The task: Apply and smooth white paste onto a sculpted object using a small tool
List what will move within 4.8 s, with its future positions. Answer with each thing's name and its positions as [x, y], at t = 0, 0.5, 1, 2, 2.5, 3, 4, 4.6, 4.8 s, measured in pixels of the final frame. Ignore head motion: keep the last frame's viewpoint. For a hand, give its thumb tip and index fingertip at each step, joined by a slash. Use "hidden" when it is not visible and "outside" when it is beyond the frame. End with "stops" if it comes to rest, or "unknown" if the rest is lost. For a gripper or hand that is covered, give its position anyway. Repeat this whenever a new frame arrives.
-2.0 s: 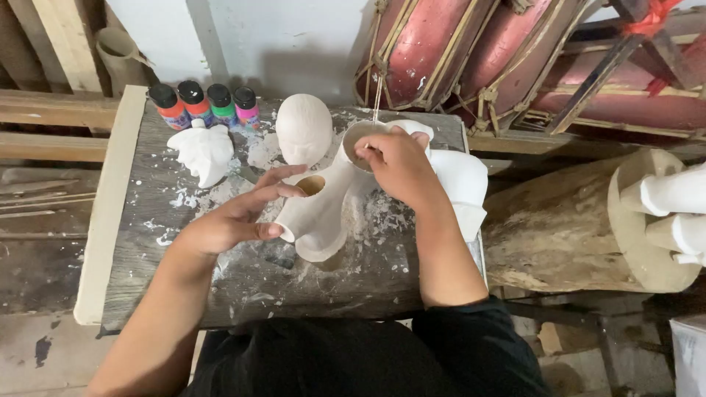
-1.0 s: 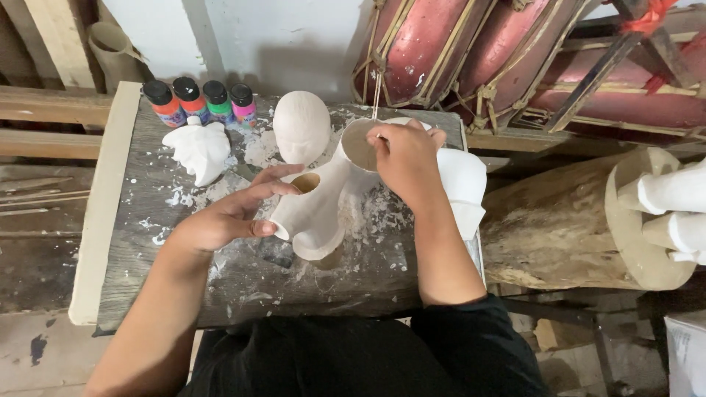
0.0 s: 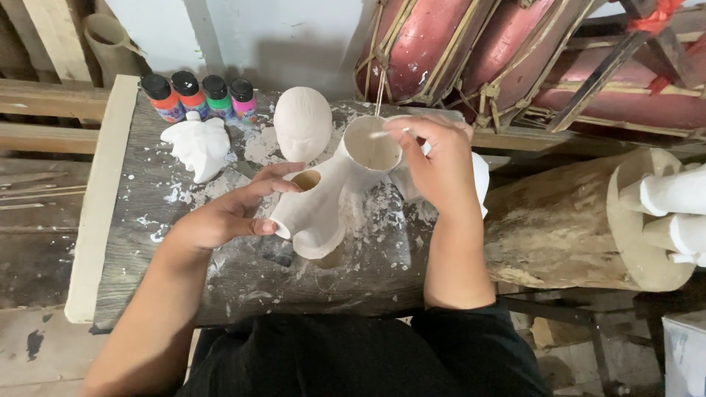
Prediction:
white torso sculpture with wooden base: [314, 208] [314, 211] [315, 211] [304, 211] [300, 208] [300, 207] [308, 206] stops
thin white paintbrush: [395, 132] [383, 151] [389, 147] [415, 120] [395, 132] [350, 170] [368, 173] [368, 175] [363, 178]
left hand: [279, 226]/[302, 193] [278, 229]/[299, 199] [277, 230]/[297, 199] [260, 222]/[283, 191] [252, 216]/[275, 188] [247, 212]/[275, 185] [264, 193]/[289, 172] [251, 181]/[254, 176] [270, 211]/[254, 175]
right hand: [388, 129]/[381, 129] [378, 147]/[364, 148] [383, 150]/[372, 145] [470, 91]/[450, 93] [428, 119]/[413, 112] [401, 144]/[374, 136] [391, 166]/[400, 163] [389, 172]/[397, 169] [377, 180]/[389, 175]

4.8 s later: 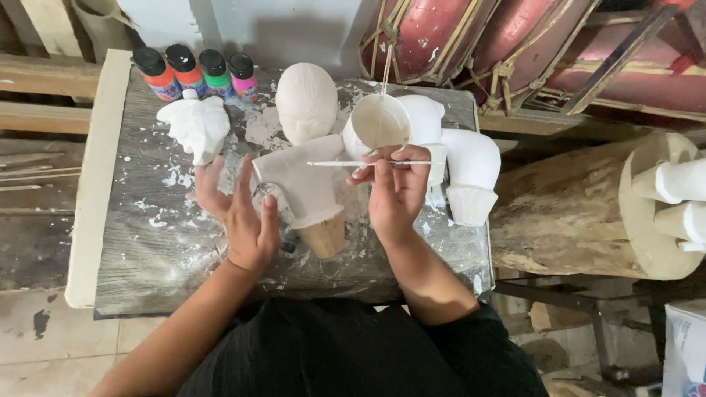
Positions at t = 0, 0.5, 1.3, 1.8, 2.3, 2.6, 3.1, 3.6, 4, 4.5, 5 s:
thin white paintbrush: [370, 163] [361, 172] [346, 175] [350, 182] [353, 179] [349, 182] [351, 177] [358, 175] [356, 181] [364, 176] [367, 175]
left hand: [271, 198]/[254, 159] [284, 205]/[252, 164] [291, 200]/[249, 158] stops
right hand: [385, 166]/[397, 161] [373, 170]/[384, 166] [353, 177]/[366, 178] [354, 181]/[366, 184] [357, 177]/[367, 182] [356, 181]/[366, 185] [355, 176]/[365, 179] [363, 172]/[372, 177] [357, 179]/[367, 185] [366, 174]/[374, 179] [369, 172]/[379, 180]

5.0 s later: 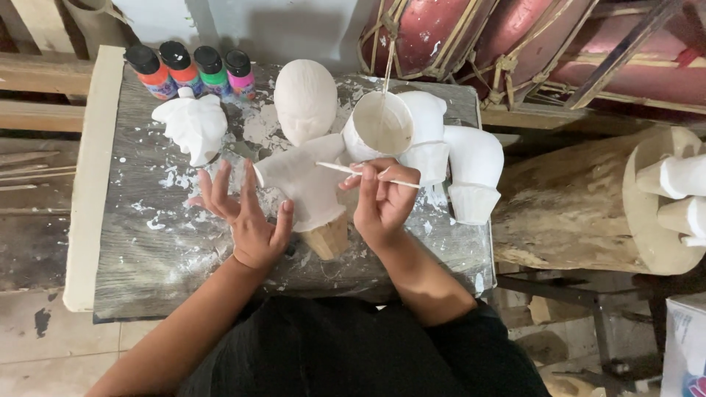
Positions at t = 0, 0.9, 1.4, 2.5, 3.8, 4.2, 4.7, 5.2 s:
thin white paintbrush: [367, 174] [367, 176] [359, 181] [355, 168] [331, 174] stops
right hand: [370, 171]/[380, 179] [369, 173]/[381, 178] [362, 180]/[376, 183] [358, 163]/[373, 163] [363, 168]/[363, 168] [365, 168]/[365, 174] [370, 166]/[365, 179] [368, 166]/[364, 181]

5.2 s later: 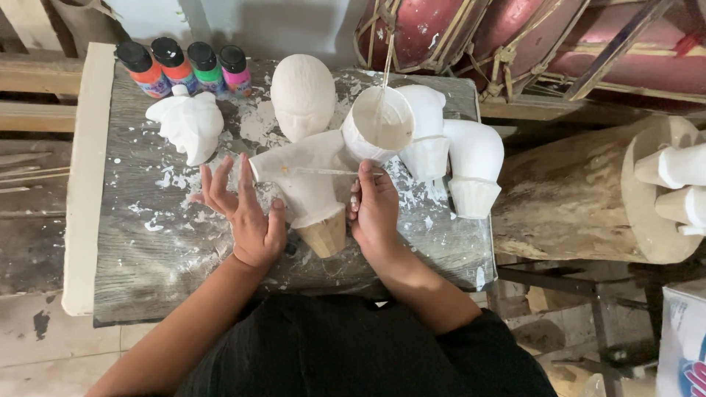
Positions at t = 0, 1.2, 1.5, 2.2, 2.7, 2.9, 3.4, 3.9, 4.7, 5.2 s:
thin white paintbrush: [333, 172] [332, 176] [330, 176] [330, 178] [390, 172] [397, 136] [378, 151] [374, 149] [352, 170] [355, 179]
left hand: [280, 199]/[246, 157] [279, 198]/[245, 157] [279, 198]/[245, 157] [279, 197]/[244, 156] [279, 199]/[246, 157] [280, 198]/[244, 156] [290, 205]/[239, 173] [296, 202]/[246, 160] [301, 207]/[250, 163] [298, 208]/[251, 165]
right hand: [367, 162]/[363, 177] [368, 161]/[364, 182] [367, 160]/[363, 184] [364, 161]/[362, 190] [438, 155]/[428, 160] [417, 139]/[429, 133] [374, 164]/[372, 161] [377, 168]/[369, 155] [340, 177]/[340, 162] [342, 179]/[338, 171]

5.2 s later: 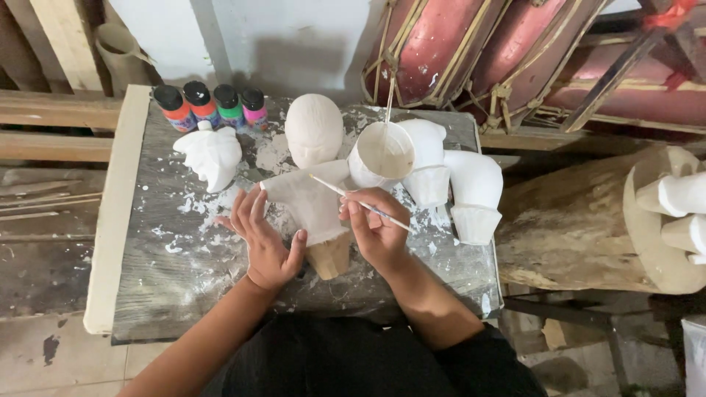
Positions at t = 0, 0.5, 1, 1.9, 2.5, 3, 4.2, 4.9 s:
right hand: [350, 204]/[346, 197] [352, 198]/[348, 185] [341, 201]/[337, 200] [337, 204]/[333, 203] [338, 200]/[333, 199] [349, 196]/[344, 195] [343, 200]/[340, 201] [346, 200]/[339, 204]

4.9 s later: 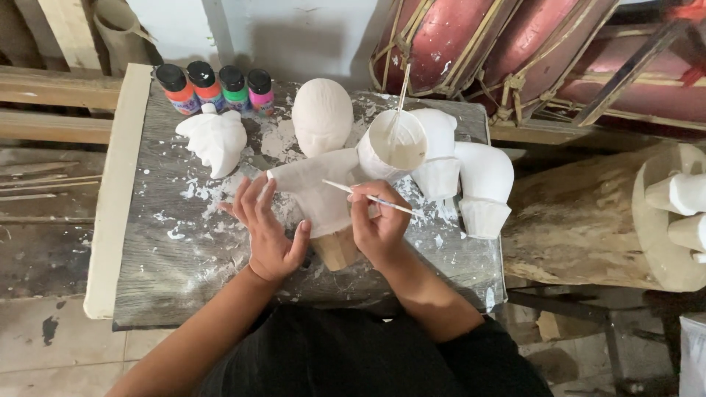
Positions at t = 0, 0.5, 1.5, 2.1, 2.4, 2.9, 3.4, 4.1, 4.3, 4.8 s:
right hand: [357, 191]/[349, 195] [343, 203]/[338, 209] [347, 202]/[340, 206] [363, 195]/[356, 197] [362, 188]/[356, 192] [352, 196]/[346, 202] [354, 197]/[348, 201] [346, 199]/[341, 205] [363, 188]/[358, 195] [352, 198]/[347, 203]

